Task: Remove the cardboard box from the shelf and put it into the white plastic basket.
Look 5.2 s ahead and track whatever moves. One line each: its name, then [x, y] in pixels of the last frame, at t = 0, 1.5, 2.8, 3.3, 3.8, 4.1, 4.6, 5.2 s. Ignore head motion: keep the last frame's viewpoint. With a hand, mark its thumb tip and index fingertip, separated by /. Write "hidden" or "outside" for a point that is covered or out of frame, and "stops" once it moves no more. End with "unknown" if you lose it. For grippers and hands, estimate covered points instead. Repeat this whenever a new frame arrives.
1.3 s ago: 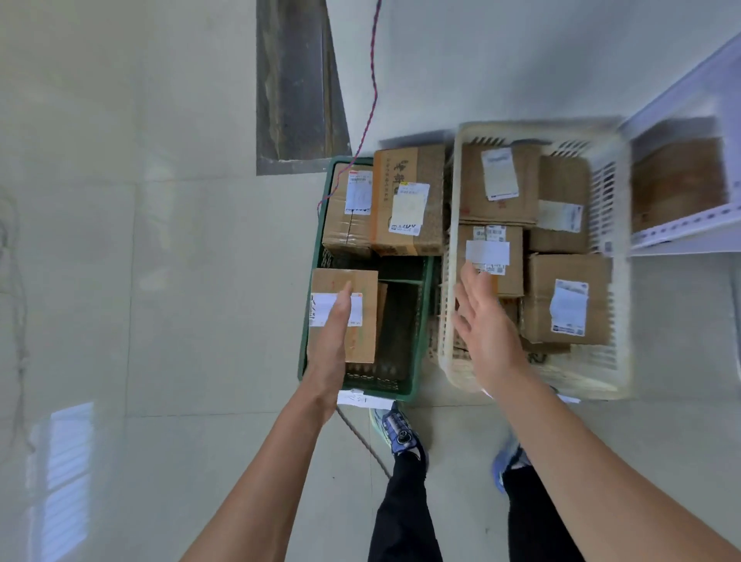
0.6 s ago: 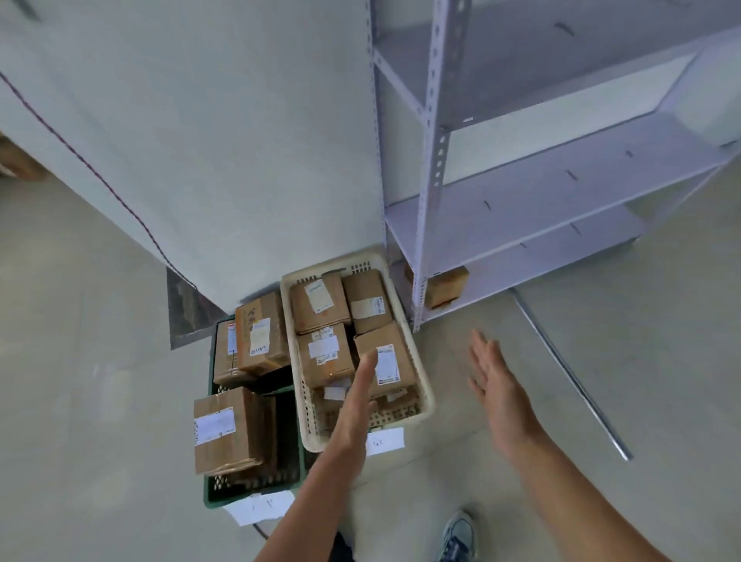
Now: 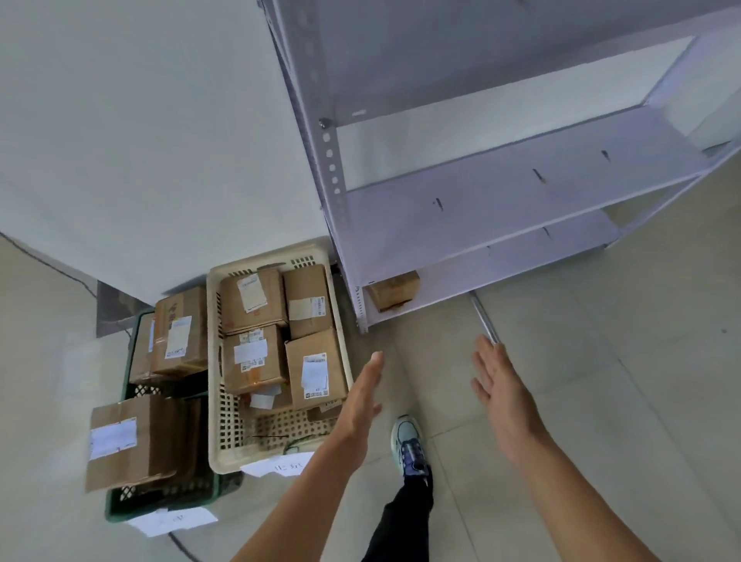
cardboard box with orange print and white label: [393, 290] [389, 279] [398, 267] [399, 283] [402, 278] [416, 283] [443, 337] [363, 372]
left hand: [383, 353]/[383, 352] [364, 266]/[374, 267] [369, 282]/[385, 278] [372, 292]/[385, 287] [375, 298]/[389, 289] [385, 303]/[392, 295] [393, 362]/[397, 349] [310, 407]/[333, 392]
right hand: [495, 347]/[477, 335] [407, 251]/[399, 261] [437, 264]/[418, 270] [430, 277]/[410, 283] [432, 281]/[412, 285] [441, 285]/[422, 291] [467, 338]/[447, 338] [399, 368]/[372, 383]

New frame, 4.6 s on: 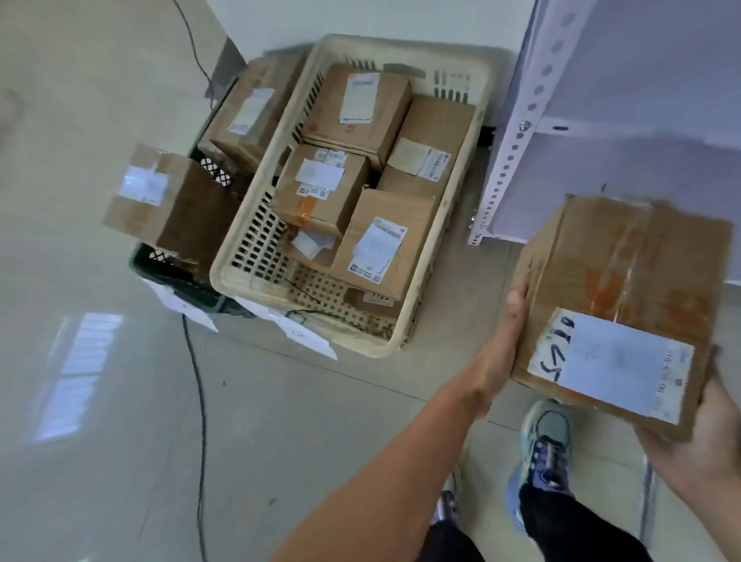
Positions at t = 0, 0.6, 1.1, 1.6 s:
cardboard box with orange print and white label: [622, 311] [426, 268] [285, 138] [277, 130]
left hand: [507, 289]/[525, 275] [299, 260]/[365, 266] [209, 122]/[263, 147] [203, 121]/[253, 142]
right hand: [699, 342]/[640, 317] [525, 305]/[446, 298] [337, 166]/[297, 166] [314, 142]/[317, 154]

